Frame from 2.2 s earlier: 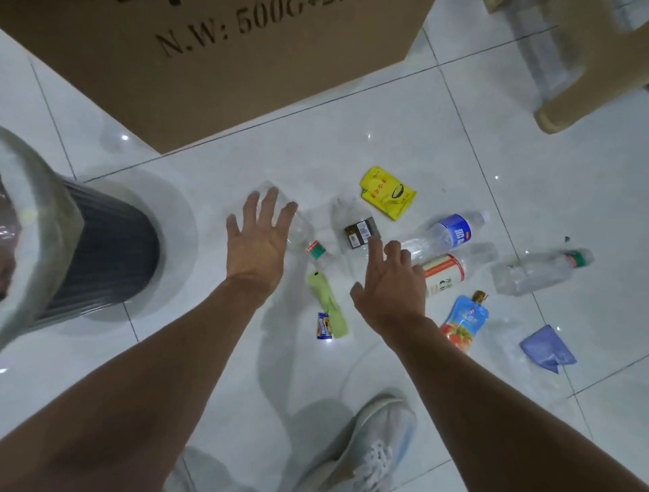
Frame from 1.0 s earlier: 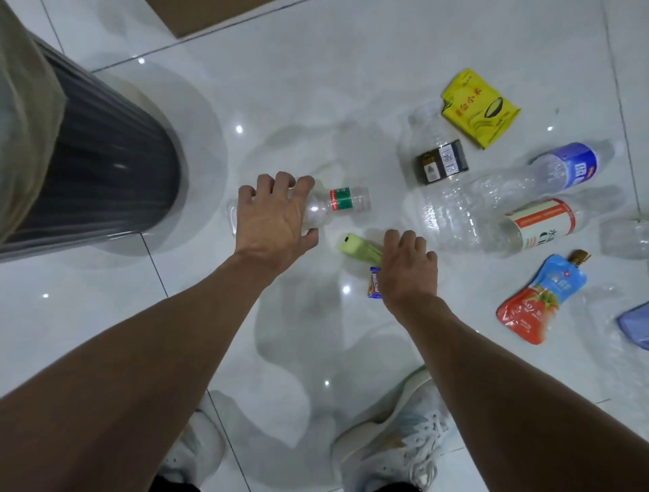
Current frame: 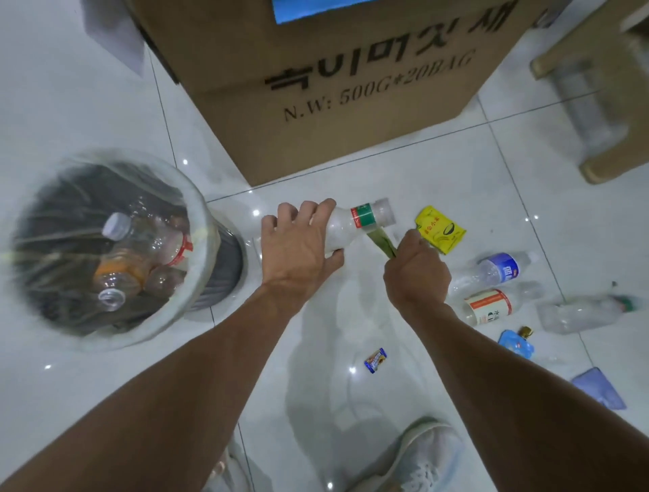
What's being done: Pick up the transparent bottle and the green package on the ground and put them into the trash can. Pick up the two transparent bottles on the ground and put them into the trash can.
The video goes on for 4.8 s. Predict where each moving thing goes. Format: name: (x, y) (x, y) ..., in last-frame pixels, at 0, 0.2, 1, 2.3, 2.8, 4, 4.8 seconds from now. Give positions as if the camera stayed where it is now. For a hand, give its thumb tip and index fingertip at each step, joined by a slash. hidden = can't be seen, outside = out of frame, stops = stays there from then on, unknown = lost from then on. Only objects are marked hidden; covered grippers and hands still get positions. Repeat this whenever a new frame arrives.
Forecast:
clear bottle with green neck label: (324, 230) (320, 191) outside (48, 239) (56, 246) stops
light green wrapper: (386, 246) (397, 215) (232, 101) (116, 219) hidden hidden hidden
left hand: (342, 248)/(328, 205) (338, 218)/(321, 160) (40, 135)/outside (33, 223)/(11, 197) (179, 186)/(168, 159) (479, 284)/(471, 260) (464, 314)/(458, 271)
right hand: (406, 257)/(409, 242) (420, 230)/(425, 213) (277, 124)/(284, 105) (109, 215)/(128, 189) (256, 183)/(274, 151) (545, 305)/(562, 281) (501, 320)/(521, 284)

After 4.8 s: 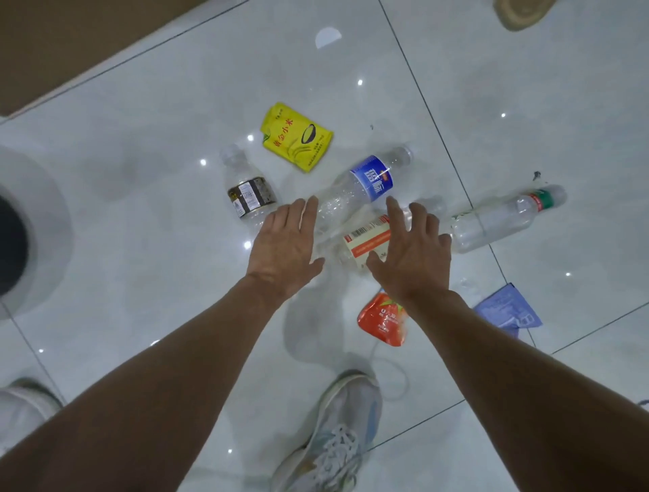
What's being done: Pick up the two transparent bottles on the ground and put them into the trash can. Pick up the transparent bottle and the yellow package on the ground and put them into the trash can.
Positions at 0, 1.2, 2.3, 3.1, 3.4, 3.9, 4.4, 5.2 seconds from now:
clear bottle with blue label: (348, 196) (307, 206) hidden outside outside outside outside outside
clear bottle with white and orange label: (375, 239) (373, 239) outside outside outside outside outside outside
left hand: (328, 251)/(312, 194) (288, 252)/(264, 206) unknown
right hand: (372, 252)/(395, 197) (388, 252)/(383, 214) unknown

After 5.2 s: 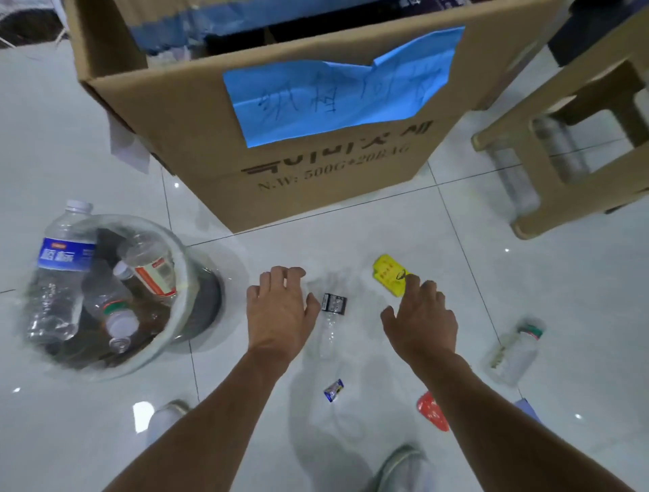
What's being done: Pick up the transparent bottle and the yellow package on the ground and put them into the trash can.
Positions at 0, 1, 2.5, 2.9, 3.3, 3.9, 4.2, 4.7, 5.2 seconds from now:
clear bottle with black label: (332, 317) (333, 312) (288, 247) (207, 223) (58, 247) (85, 277) (74, 278) (72, 285) (72, 285)
yellow pouch: (392, 275) (391, 273) (363, 229) (338, 187) (262, 191) (160, 238) (152, 236) (121, 294) (117, 330)
left hand: (309, 294)/(299, 273) (342, 330)/(323, 289) (304, 279)/(270, 227) (222, 270)/(161, 179) (88, 287)/outside (75, 312)/(49, 274) (46, 334)/(26, 282) (25, 310)/(7, 283) (48, 292)/(40, 268)
right hand: (392, 304)/(409, 281) (390, 304)/(395, 273) (363, 241)/(376, 236) (333, 202)/(348, 205) (245, 212)/(262, 212) (133, 257)/(141, 254) (122, 254)/(137, 248) (83, 325)/(107, 292) (86, 265)/(111, 237)

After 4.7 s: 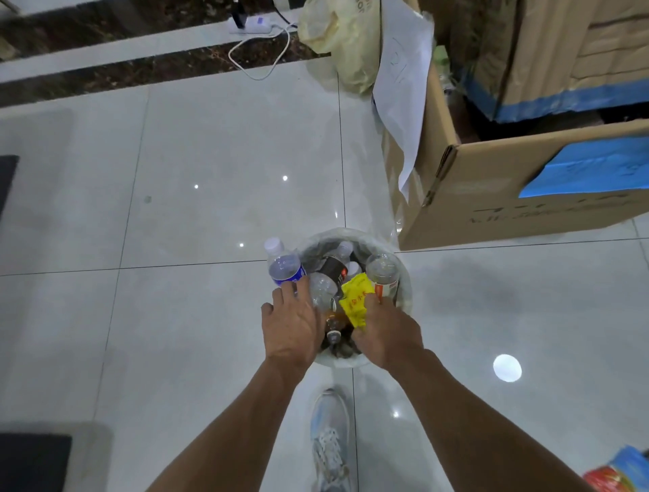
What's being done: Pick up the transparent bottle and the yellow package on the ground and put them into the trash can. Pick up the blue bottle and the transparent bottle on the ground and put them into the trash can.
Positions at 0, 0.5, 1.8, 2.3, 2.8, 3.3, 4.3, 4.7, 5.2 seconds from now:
yellow pouch: (358, 299) (348, 329) stops
blue and red ketchup pouch: (621, 476) (621, 476) (621, 476) (621, 476) (621, 476) (621, 476) (627, 468) (621, 470) (620, 454)
left hand: (314, 302)/(301, 277) (338, 293)/(329, 272) outside outside/(633, 359) outside/(623, 421) outside/(643, 452) (625, 479)/(612, 460) (620, 484)/(608, 466) (625, 477)/(618, 463)
right hand: (357, 325)/(367, 300) (378, 280)/(392, 259) outside outside outside outside outside outside outside

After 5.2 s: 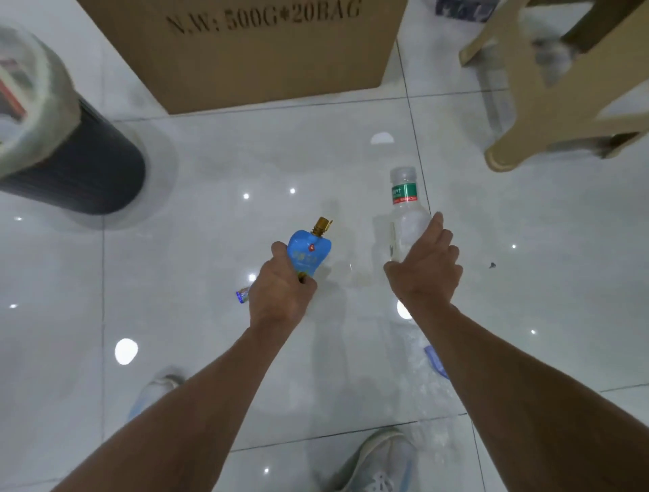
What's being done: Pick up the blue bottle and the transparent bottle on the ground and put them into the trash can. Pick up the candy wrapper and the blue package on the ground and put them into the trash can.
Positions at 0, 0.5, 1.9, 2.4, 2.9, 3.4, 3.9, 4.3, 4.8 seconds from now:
blue and red ketchup pouch: (304, 259) (51, 188) outside outside stops
clear bottle with green neck label: (410, 223) (184, 107) outside outside stops
small blue candy wrapper: (245, 294) (245, 294) (245, 294) (245, 294) (245, 294) (245, 294) (245, 294) (262, 288) (337, 287)
left hand: (300, 276)/(287, 260) (40, 212)/(13, 193) outside outside (64, 179)/(53, 169) (214, 268)/(205, 258) (247, 297)/(239, 279) (260, 290)/(253, 285) (333, 289)/(329, 284)
right hand: (391, 262)/(442, 213) (156, 182)/(219, 85) outside outside (161, 195)/(170, 146) (312, 282)/(327, 247) (356, 292)/(377, 265) (374, 296)/(397, 268) (422, 314)/(451, 287)

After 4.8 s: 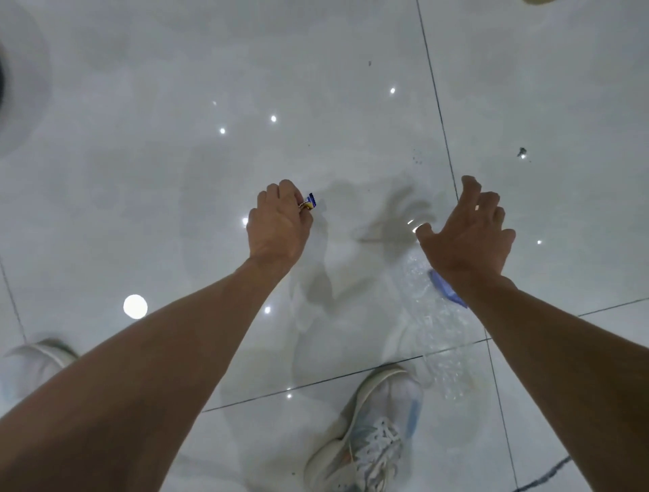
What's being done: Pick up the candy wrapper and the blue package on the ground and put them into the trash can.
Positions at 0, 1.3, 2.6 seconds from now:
small blue candy wrapper: (305, 204) (366, 198) hidden
purplish-blue packet: (447, 288) (450, 262) hidden
left hand: (299, 207)/(294, 201) (362, 200)/(355, 196) unknown
right hand: (427, 226)/(468, 181) (450, 272)/(463, 236) unknown

